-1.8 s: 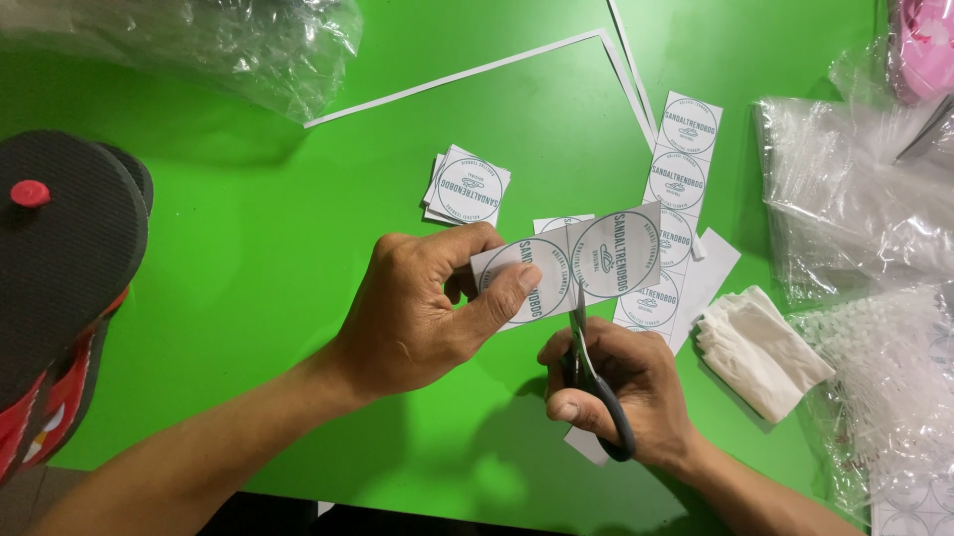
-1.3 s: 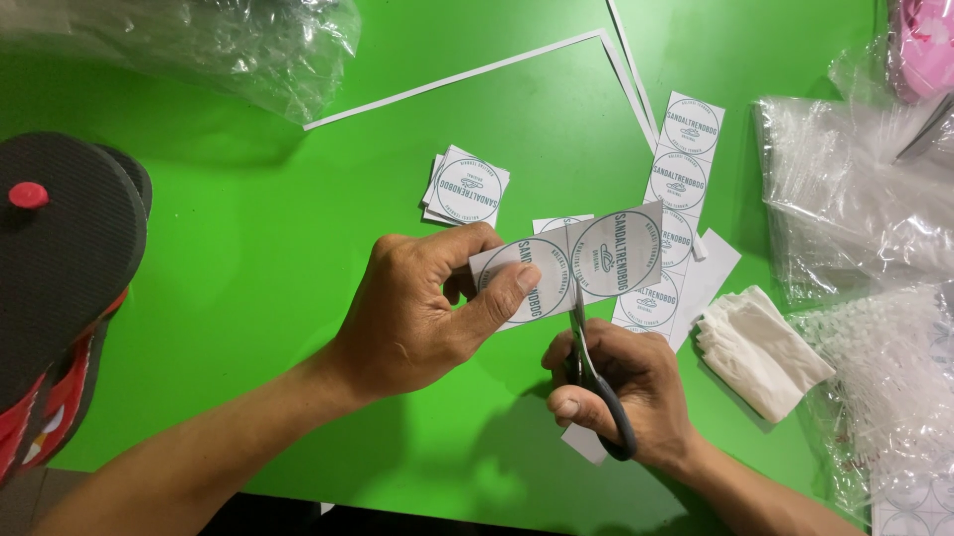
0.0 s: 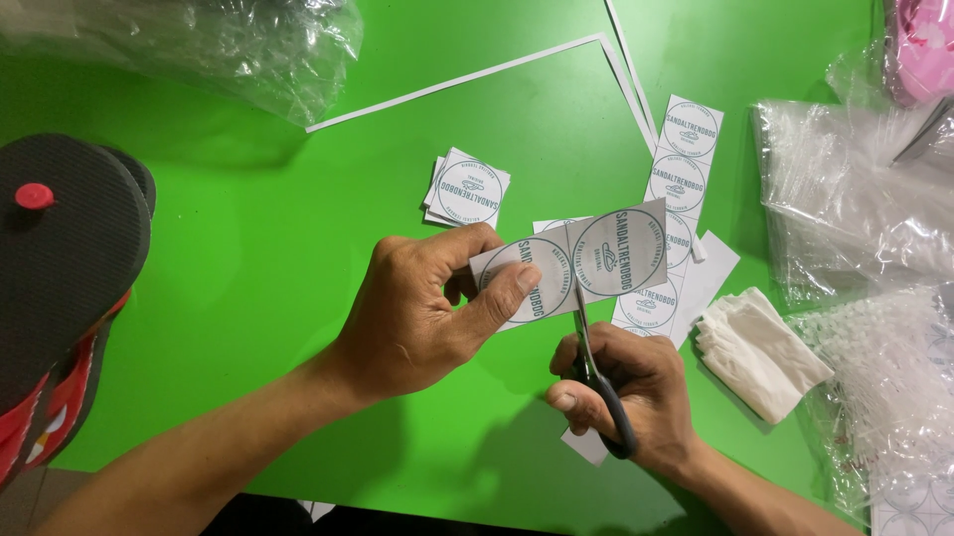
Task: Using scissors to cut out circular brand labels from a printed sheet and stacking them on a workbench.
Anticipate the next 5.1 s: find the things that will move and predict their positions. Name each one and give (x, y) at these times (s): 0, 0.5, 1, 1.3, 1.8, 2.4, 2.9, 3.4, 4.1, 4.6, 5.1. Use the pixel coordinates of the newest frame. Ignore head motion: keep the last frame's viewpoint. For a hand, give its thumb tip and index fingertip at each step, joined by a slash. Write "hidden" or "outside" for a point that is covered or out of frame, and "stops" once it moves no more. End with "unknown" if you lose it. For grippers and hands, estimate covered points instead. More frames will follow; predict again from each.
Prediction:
black-handled scissors: (593, 375) (594, 373) (594, 374) (596, 376) (599, 375) (599, 373) (602, 369) (604, 371) (594, 368) (592, 365) (587, 356)
short printed label piece: (569, 265) (570, 266) (567, 259) (578, 279) (585, 289) (587, 289) (587, 298) (587, 302) (576, 304) (559, 318) (537, 316)
left hand: (532, 277)/(504, 298) (531, 278)/(504, 295) (528, 274)/(499, 299) (540, 290)/(516, 304) (548, 296)/(524, 309) (546, 296)/(522, 312) (551, 307)/(525, 314) (552, 307)/(528, 318) (547, 293)/(530, 305) (546, 298)/(521, 316) (543, 283)/(513, 306)
right hand: (554, 391)/(565, 382) (546, 386)/(566, 393) (554, 396)/(557, 380) (555, 392)/(560, 380) (558, 390)/(562, 378) (556, 385)/(566, 387) (560, 389)/(562, 371) (561, 388)/(561, 370) (552, 386)/(566, 383) (555, 391)/(567, 386) (545, 369)/(565, 388)

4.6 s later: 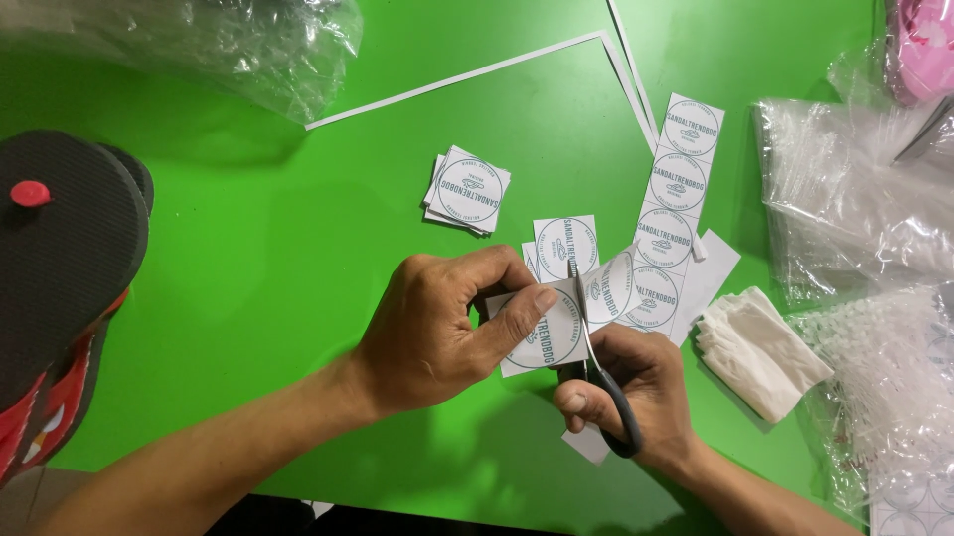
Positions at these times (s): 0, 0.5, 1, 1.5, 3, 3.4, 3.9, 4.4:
black-handled scissors: (593, 365) (588, 356) (573, 331) (772, 319) (695, 348) (695, 349) (692, 354) (690, 356)
short printed label piece: (560, 317) (538, 315) (516, 284) (575, 262) hidden hidden hidden hidden
small stack of cut labels: (560, 246) (560, 246) (560, 246) (560, 246) (560, 259) (557, 260) (541, 261) (547, 278)
left hand: (548, 298)/(522, 316) (544, 282)/(514, 305) (523, 250)/(494, 276) (575, 252)/(558, 240) (549, 308)/(584, 252) (543, 315)/(574, 251) (512, 294)/(535, 219) (511, 287)/(528, 266)
right hand: (556, 390)/(568, 386) (546, 368)/(565, 387) (531, 349)/(544, 357) (715, 321)/(722, 301) (646, 348)/(660, 338) (645, 352)/(659, 334) (644, 361)/(659, 337) (640, 362)/(657, 343)

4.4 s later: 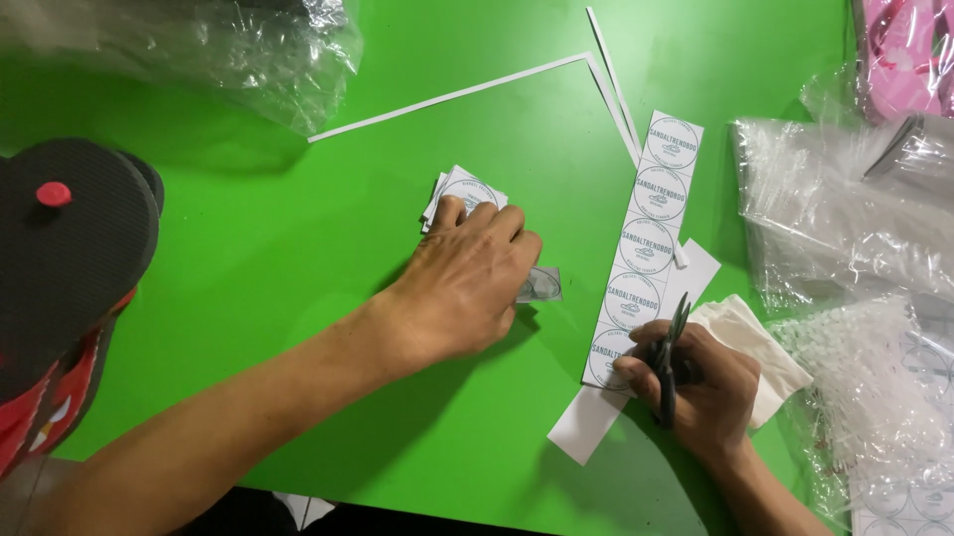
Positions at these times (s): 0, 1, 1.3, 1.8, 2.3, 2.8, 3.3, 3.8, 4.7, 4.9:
black-handled scissors: (668, 357) (556, 275) (546, 267) (563, 173) (680, 135) (667, 130) (739, 128) (674, 222) (597, 368) (589, 373)
long printed label strip: (645, 246) (645, 246) (645, 246) (645, 246) (644, 248) (641, 247) (599, 254) (529, 283) (484, 289) (464, 285)
small stack of cut labels: (534, 283) (505, 258) (504, 254) (464, 229) (471, 219) (477, 210) (454, 206) stops
left hand: (499, 290)/(515, 270) (533, 270)/(520, 239) (531, 260)/(522, 206) (463, 197)/(475, 204) (467, 196)/(489, 177) (498, 219)/(497, 198) (614, 288)/(602, 172) (538, 271)/(517, 279) (502, 250)/(496, 265) (482, 246)/(483, 252)
right hand: (621, 363)/(638, 345) (560, 290)/(536, 222) (533, 277)/(522, 227) (522, 197)/(534, 137) (675, 168)/(674, 112) (672, 174)/(674, 114) (698, 194)/(712, 122) (627, 271)/(647, 229) (562, 396)/(558, 370) (551, 399)/(550, 372)

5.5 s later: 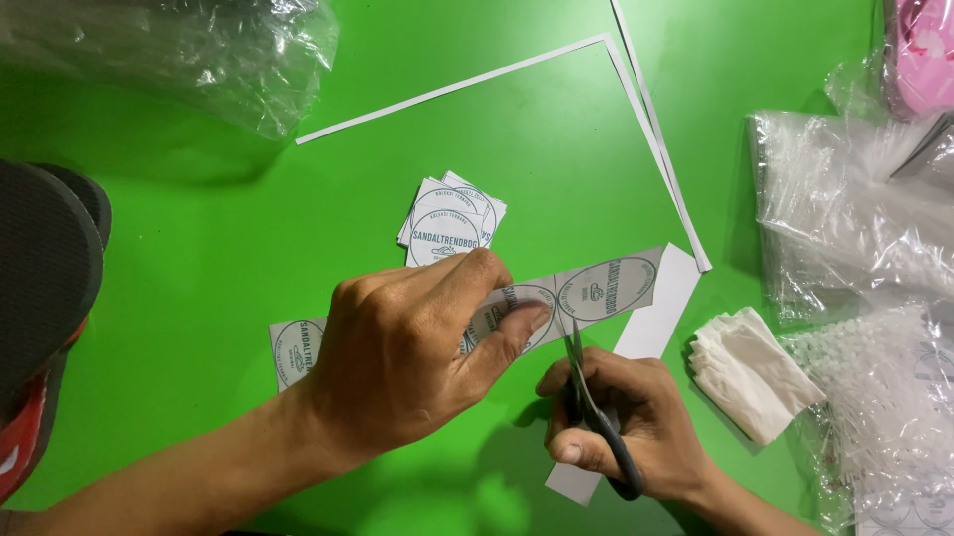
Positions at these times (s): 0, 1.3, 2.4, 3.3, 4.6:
right hand: (555, 446)/(548, 400) (563, 446)/(554, 411) (562, 432)/(559, 414) (553, 426)/(561, 412) (555, 427)/(562, 416)

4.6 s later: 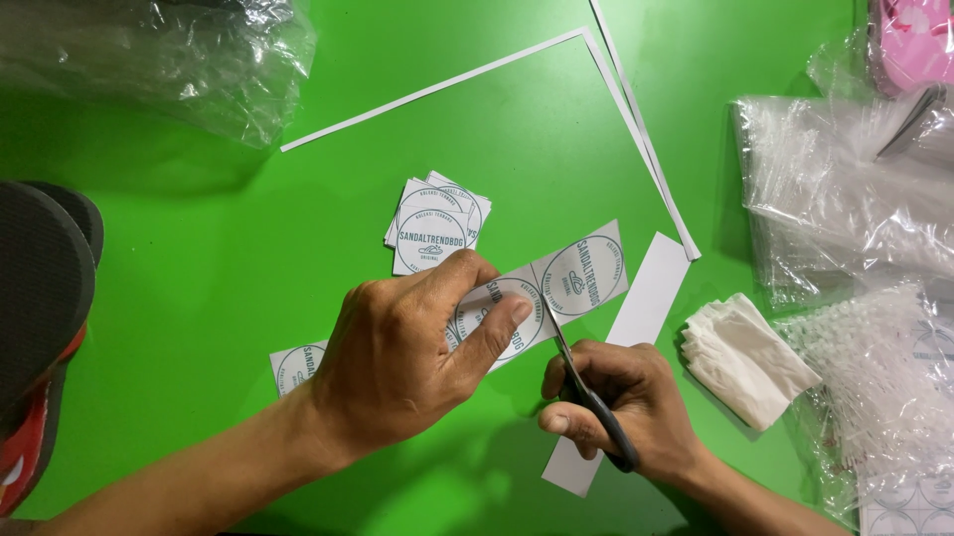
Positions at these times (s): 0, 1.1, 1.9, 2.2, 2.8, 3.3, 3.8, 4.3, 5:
long printed label strip: (455, 323) (457, 329) (462, 338) (461, 338) (466, 347) stops
left hand: (520, 306)/(485, 302) (514, 300)/(495, 308) (520, 306)/(496, 323) (518, 304)/(494, 321) (524, 313)/(502, 327) (526, 314)/(503, 330) stops

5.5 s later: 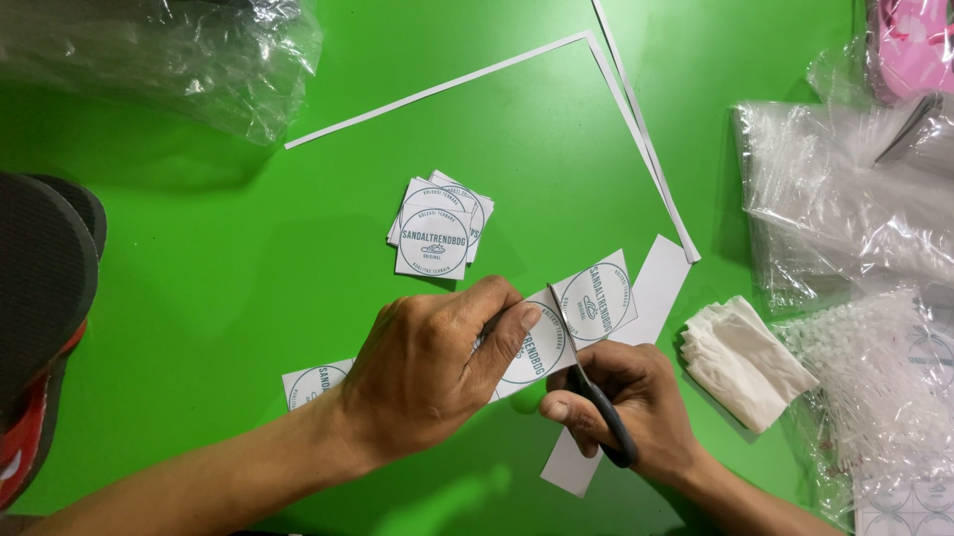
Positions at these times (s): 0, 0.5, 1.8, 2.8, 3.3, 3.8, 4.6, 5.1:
black-handled scissors: (583, 378) (593, 342) (678, 322) (595, 393) stops
long printed label strip: (470, 348) (436, 352) (521, 284) (518, 298) stops
left hand: (532, 315)/(508, 330) (526, 305)/(503, 314) (506, 272)/(490, 286) (521, 293)/(499, 299) stops
right hand: (541, 404)/(560, 418) (574, 363)/(561, 377) (626, 324)/(618, 298) (563, 430)/(544, 391) stops

